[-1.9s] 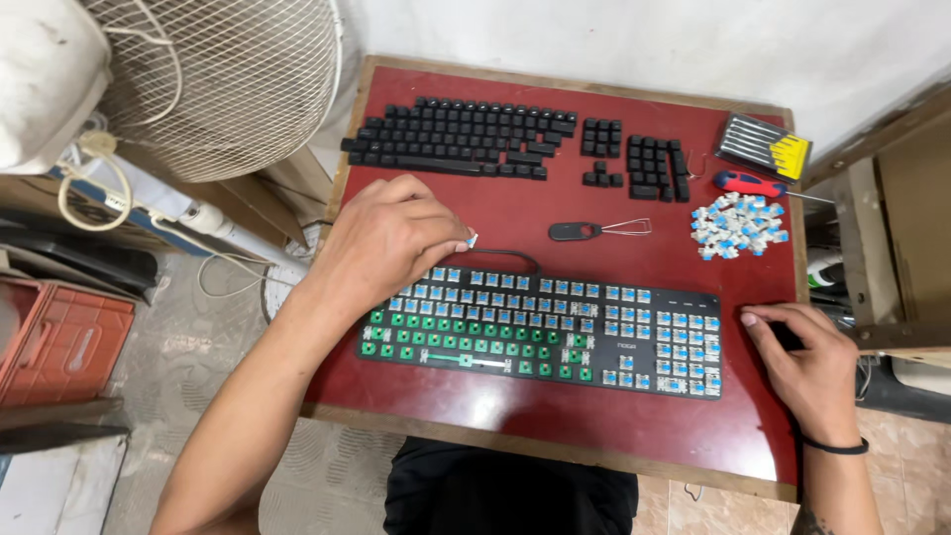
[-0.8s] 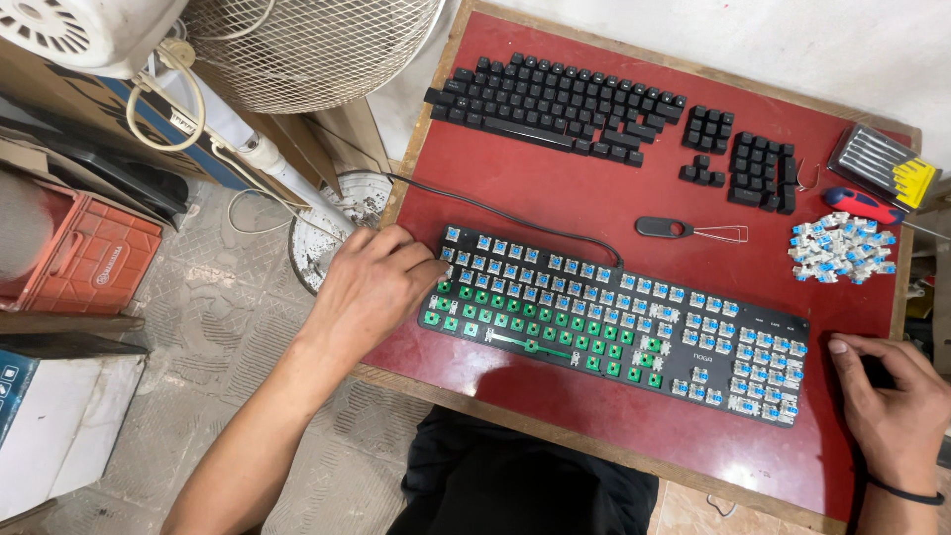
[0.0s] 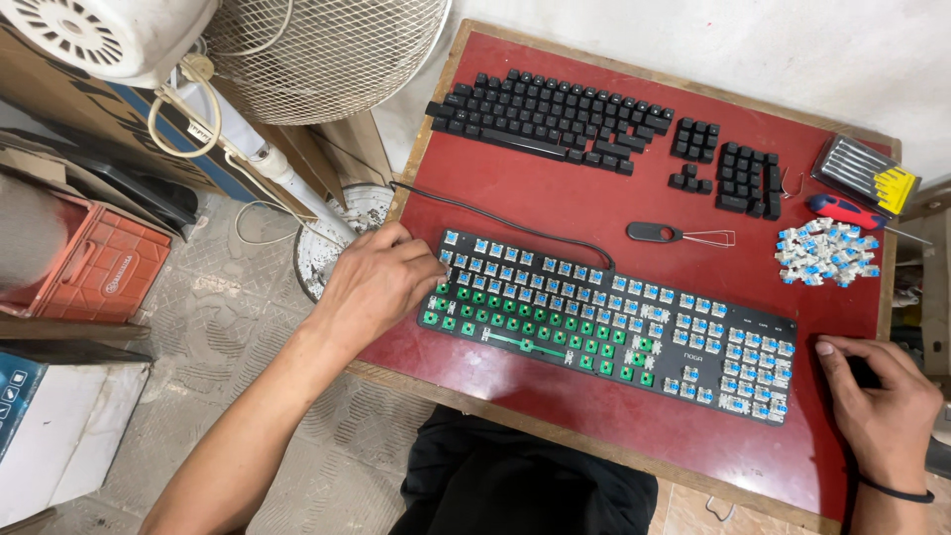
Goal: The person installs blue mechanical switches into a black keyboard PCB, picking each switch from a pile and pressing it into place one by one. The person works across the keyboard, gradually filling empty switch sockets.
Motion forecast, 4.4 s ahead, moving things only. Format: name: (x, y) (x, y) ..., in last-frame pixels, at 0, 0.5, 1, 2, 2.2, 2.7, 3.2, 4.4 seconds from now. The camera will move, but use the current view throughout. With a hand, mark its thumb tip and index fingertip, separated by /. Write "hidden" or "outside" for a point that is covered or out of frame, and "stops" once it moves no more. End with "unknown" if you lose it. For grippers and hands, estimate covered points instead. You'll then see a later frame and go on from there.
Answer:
blue mechanical switch: hidden hidden hidden hidden hidden hidden (768, 272) (725, 274)
left hand: (445, 278)/(435, 273) (412, 284)/(439, 270) (412, 280)/(441, 267) (571, 280)/(578, 277) (671, 290)/(668, 283) (761, 287)/(763, 267) (757, 280)/(761, 264) (704, 265)/(707, 261)
right hand: (828, 345)/(830, 344) (830, 345)/(832, 344) (829, 347)/(833, 345) (834, 349)/(833, 339) (851, 355)/(853, 347) (853, 360)/(854, 351) (854, 360)/(851, 353) (845, 358)/(845, 349)

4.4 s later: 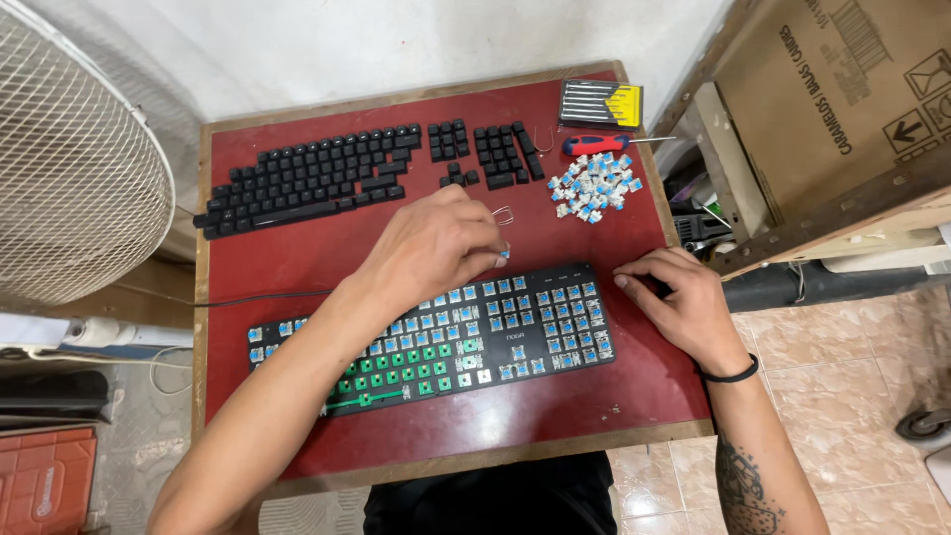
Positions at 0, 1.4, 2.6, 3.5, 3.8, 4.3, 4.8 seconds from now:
blue mechanical switch: (504, 254) (466, 346) (468, 344) (472, 345) (467, 346) (477, 345) (477, 345)
left hand: (483, 255)/(482, 251) (460, 349)/(453, 354) (467, 386)/(457, 345) (467, 406)/(456, 352) (464, 407)/(454, 354) (200, 396)/(227, 320) (189, 391)/(247, 317)
right hand: (623, 281)/(621, 273) (611, 281)/(611, 275) (612, 281)/(610, 276) (614, 280)/(613, 274) (613, 280)/(613, 274) (607, 288)/(604, 280) (610, 290)/(605, 285)

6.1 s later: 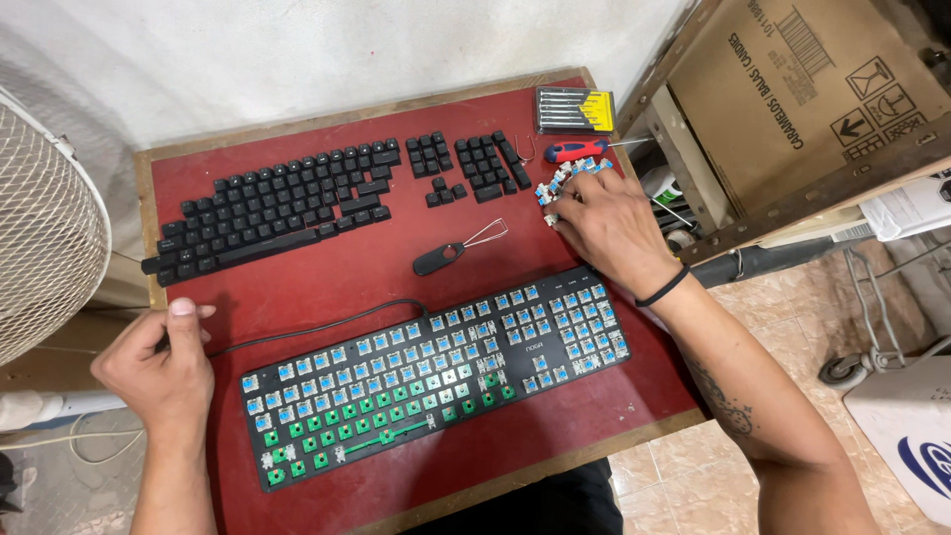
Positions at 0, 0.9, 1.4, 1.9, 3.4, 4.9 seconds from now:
blue mechanical switch: (551, 218) (539, 238) (533, 248) (533, 248) (526, 248) (232, 462)
left hand: (178, 294)/(207, 320) (178, 295)/(207, 321) (180, 294)/(209, 323) (210, 291)/(224, 303) (518, 254)/(517, 239) (239, 461)/(239, 457)
right hand: (554, 217)/(559, 211) (553, 242)/(539, 229) (548, 252)/(543, 231) (554, 248)/(549, 234) (622, 262)/(617, 252) (623, 253)/(622, 245)

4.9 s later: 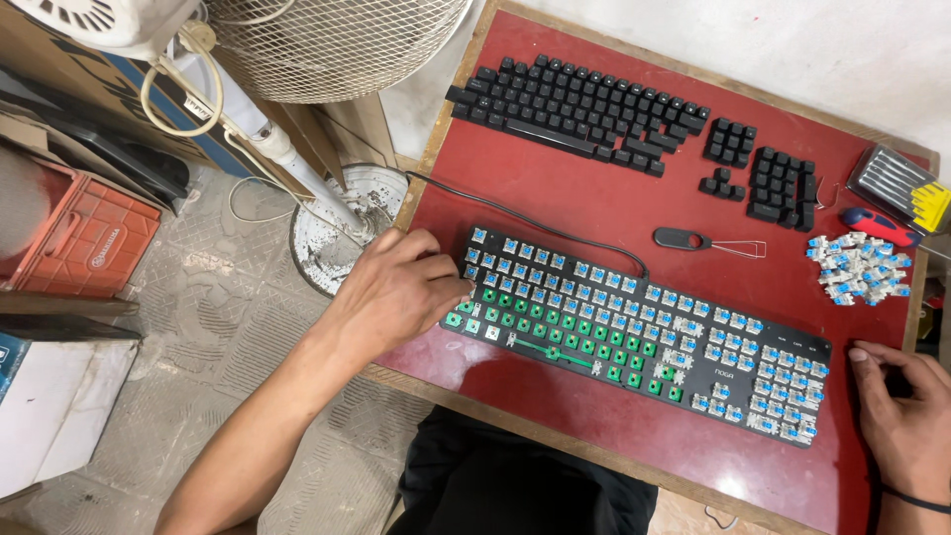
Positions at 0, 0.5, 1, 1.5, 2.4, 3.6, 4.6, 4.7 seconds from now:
blue mechanical switch: (467, 288) (471, 288) (470, 291) (467, 287) (485, 268) stops
left hand: (471, 292)/(469, 288) (455, 281)/(447, 296) (462, 307)/(464, 270) (470, 364)/(462, 289) (484, 335)/(475, 265) (540, 186)/(541, 186) (520, 185)/(526, 174) (521, 187)/(526, 174)
right hand: (861, 354)/(865, 345) (864, 355)/(867, 347) (863, 354)/(865, 346) (859, 353)/(862, 344) (863, 356)/(863, 350) (889, 363)/(884, 356) (909, 295)/(931, 286) (910, 292)/(936, 273)

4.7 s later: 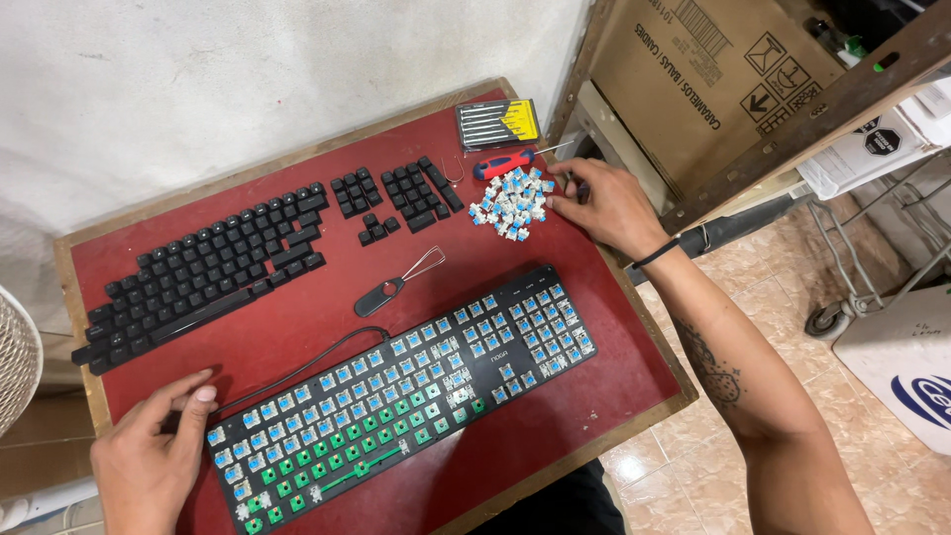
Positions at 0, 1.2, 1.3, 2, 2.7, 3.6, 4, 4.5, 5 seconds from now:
blue mechanical switch: (547, 186) (547, 186) (547, 186) (559, 218) (501, 274) (245, 487) (248, 484) (259, 475) (270, 469)
right hand: (551, 200)/(554, 173) (568, 210)/(558, 181) (567, 208)/(550, 183) (561, 227)/(561, 213) (522, 278)/(515, 265) (274, 488)/(277, 477) (269, 484)/(283, 473) (278, 475)/(279, 467) (287, 473)/(298, 463)

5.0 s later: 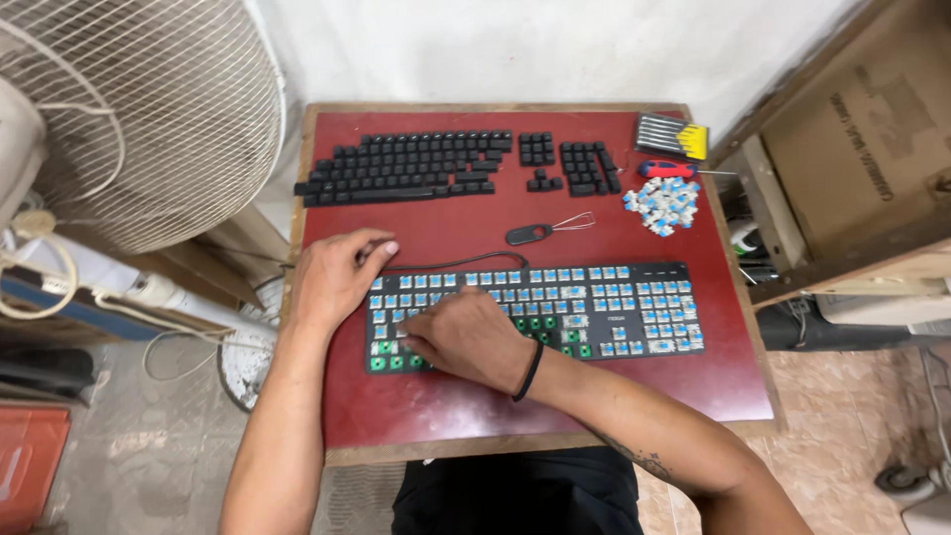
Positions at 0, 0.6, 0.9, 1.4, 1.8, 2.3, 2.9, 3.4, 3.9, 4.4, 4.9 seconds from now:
left hand: (387, 250)/(390, 239) (381, 238)/(386, 230) (385, 241)/(386, 239) (389, 246)/(385, 253) (381, 235)/(374, 253) (381, 239)/(364, 261) (378, 237)/(360, 246) (362, 237)/(354, 239) (363, 238)/(369, 237) (349, 233)/(348, 241) (382, 250)/(369, 249)
right hand: (415, 338)/(424, 336) (729, 219)/(687, 206) (713, 211)/(672, 212) (691, 220)/(654, 224) (690, 235)/(640, 238) (699, 247)/(653, 247) (679, 246)/(645, 247) (705, 250)/(668, 240) (713, 229)/(666, 236) (703, 235)/(657, 237) (724, 236)/(668, 241)

